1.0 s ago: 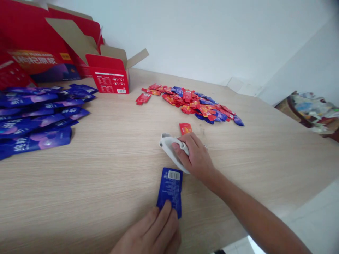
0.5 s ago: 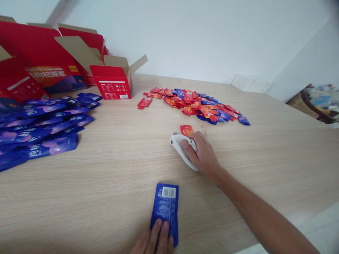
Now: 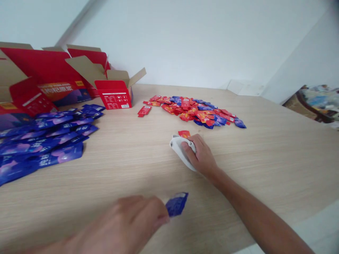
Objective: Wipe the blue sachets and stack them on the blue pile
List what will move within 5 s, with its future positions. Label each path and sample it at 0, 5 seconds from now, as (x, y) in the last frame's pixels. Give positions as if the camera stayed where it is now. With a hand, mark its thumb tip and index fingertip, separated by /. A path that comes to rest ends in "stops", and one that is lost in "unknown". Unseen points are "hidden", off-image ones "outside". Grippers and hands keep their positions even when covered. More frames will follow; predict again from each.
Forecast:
white cloth: (180, 149) (143, 176)
right hand: (185, 145)/(185, 144) (145, 183)/(148, 178)

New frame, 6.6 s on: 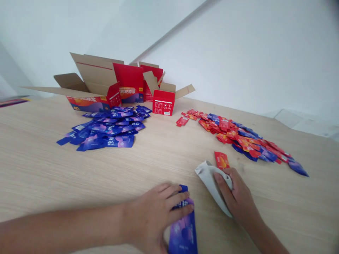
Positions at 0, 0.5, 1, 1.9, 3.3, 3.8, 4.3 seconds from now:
white cloth: (212, 183) (210, 183) (210, 183) (212, 184) hidden hidden (193, 202)
blue sachet: (182, 224) (184, 217) (184, 212) hidden (159, 110) stops
blue sachet: hidden hidden hidden hidden hidden (260, 147) (278, 155)
left hand: outside/(196, 209) (181, 247)/(188, 208) (178, 211)/(188, 206) unknown

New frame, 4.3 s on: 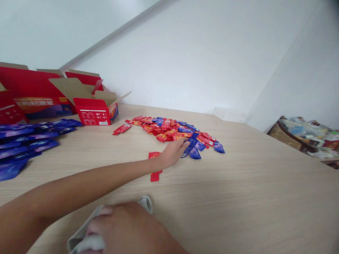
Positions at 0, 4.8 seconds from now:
white cloth: (90, 231) (58, 239)
right hand: outside/(91, 242) (54, 251)/(65, 242)

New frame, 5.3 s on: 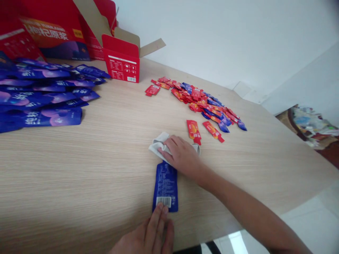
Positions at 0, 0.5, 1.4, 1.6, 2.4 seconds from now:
white cloth: (161, 147) (155, 180) (163, 150) (172, 138) (189, 145)
left hand: (163, 240)/(170, 225) (166, 243)/(170, 226) (166, 242)/(171, 224) (169, 238)/(172, 223) (172, 181)/(171, 158)
right hand: (161, 151)/(164, 149) (158, 189)/(160, 185) (162, 154)/(165, 152) (172, 136)/(174, 134) (193, 136)/(193, 139)

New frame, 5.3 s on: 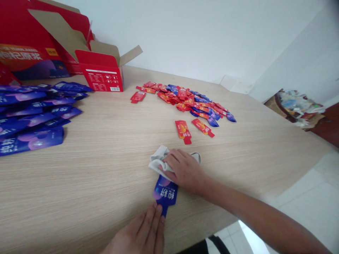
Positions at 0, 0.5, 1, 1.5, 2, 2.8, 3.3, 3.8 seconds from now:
white cloth: (160, 162) (148, 190) (172, 140) (182, 140) (186, 141) (185, 143) (179, 147) (179, 148)
blue sachet: (166, 190) (167, 188) (168, 186) (173, 180) (175, 175) (102, 138) (68, 92) (64, 84)
right hand: (161, 169)/(163, 164) (152, 205)/(155, 197) (175, 137)/(177, 134) (184, 134)/(187, 135) (191, 133)/(191, 132) (189, 133)/(188, 134) (184, 137)/(182, 137) (182, 139)/(181, 139)

